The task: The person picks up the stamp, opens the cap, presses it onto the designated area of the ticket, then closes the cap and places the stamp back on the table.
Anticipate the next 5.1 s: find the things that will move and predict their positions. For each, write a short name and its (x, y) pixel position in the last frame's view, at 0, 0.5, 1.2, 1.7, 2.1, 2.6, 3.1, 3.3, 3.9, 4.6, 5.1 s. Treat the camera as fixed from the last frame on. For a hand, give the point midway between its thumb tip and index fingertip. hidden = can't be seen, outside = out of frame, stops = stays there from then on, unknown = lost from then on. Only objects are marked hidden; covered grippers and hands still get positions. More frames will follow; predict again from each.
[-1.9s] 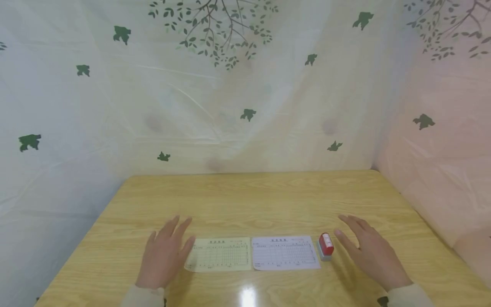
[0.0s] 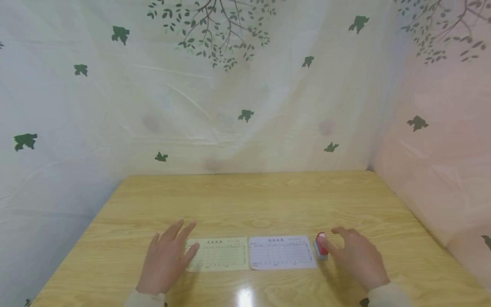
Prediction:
left hand: (197, 235) (200, 236) (203, 237) (203, 238) (202, 238) (202, 239) (202, 240) (202, 241) (200, 248) (201, 252) (204, 253)
right hand: (325, 235) (324, 239) (322, 240) (322, 242) (321, 243) (322, 244) (323, 246) (323, 246) (327, 254) stops

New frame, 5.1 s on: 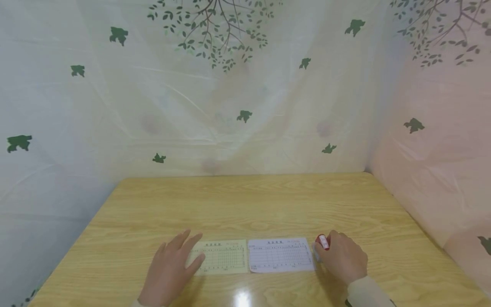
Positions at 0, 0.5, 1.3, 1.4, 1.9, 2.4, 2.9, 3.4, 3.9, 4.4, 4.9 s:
red and grey stamp: (322, 244) (320, 239) (313, 234) (313, 234) (309, 232) (306, 230) (304, 229) (300, 228) (296, 228) (292, 228) (289, 227)
translucent grey stamp cap: hidden (313, 249) (305, 240) (305, 240) (301, 238) (298, 235) (296, 234) (291, 233) (287, 233) (284, 233) (280, 232)
right hand: (323, 247) (320, 241) (313, 236) (313, 235) (310, 233) (307, 231) (305, 229) (301, 229) (297, 228) (294, 227) (290, 226)

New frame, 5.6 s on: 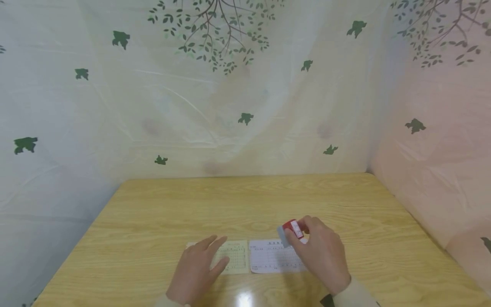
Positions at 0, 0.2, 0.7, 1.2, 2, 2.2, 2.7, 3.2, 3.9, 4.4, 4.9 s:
red and grey stamp: (291, 232) (289, 232) (286, 233) (283, 234) (279, 235) (277, 235) (275, 236) (273, 237) (271, 238) (268, 239) (266, 241)
translucent grey stamp cap: (282, 237) (280, 237) (277, 238) (273, 239) (269, 240) (268, 241) (266, 241) (263, 243) (261, 244) (258, 245) (255, 247)
left hand: (228, 247) (228, 247) (229, 247) (231, 247) (236, 248) (237, 248) (242, 248) (244, 248) (246, 248) (248, 248) (251, 249)
right hand: (291, 230) (290, 230) (287, 230) (284, 232) (279, 233) (278, 233) (276, 234) (274, 234) (270, 235) (268, 235) (267, 236)

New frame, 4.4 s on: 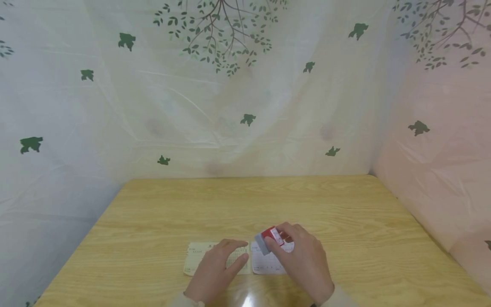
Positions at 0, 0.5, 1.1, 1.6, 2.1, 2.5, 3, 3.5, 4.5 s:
red and grey stamp: (269, 240) (267, 241) (264, 243) (262, 245) (261, 246) (262, 247) (262, 250) stops
translucent grey stamp cap: (259, 246) (257, 247) (254, 249) (251, 251) (249, 252) (250, 253) stops
left hand: (249, 249) (253, 249) (253, 249) (253, 249) (252, 250) (254, 250) (255, 253) (255, 256) (258, 258)
right hand: (270, 236) (268, 237) (266, 238) (265, 240) (262, 243) stops

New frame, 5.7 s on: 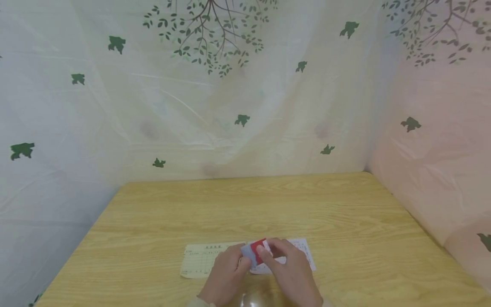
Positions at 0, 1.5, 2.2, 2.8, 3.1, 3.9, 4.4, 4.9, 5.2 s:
red and grey stamp: (259, 252) (267, 244) stops
translucent grey stamp cap: (246, 256) (249, 250) (241, 248) (233, 247) (225, 244) (208, 244) (200, 244) (191, 244) (188, 243)
left hand: (252, 259) (252, 249) (244, 246) (235, 246) (228, 246) (213, 244) (204, 243) (193, 243) (190, 245)
right hand: (262, 245) (270, 236) stops

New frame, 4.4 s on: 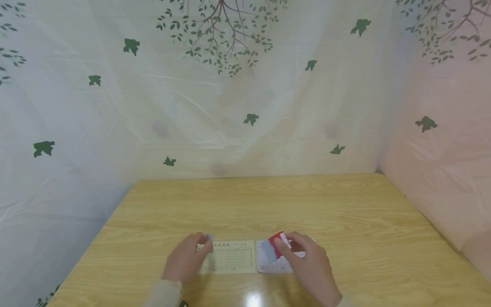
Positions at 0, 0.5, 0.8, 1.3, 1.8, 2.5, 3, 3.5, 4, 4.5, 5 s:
translucent grey stamp cap: (209, 241) (200, 241) (197, 240) (192, 242) (189, 245) (185, 249) stops
left hand: (213, 240) (202, 240) (199, 242) (194, 246) (190, 248) (186, 248) (184, 252) (183, 252) (184, 253) (183, 254) (183, 249)

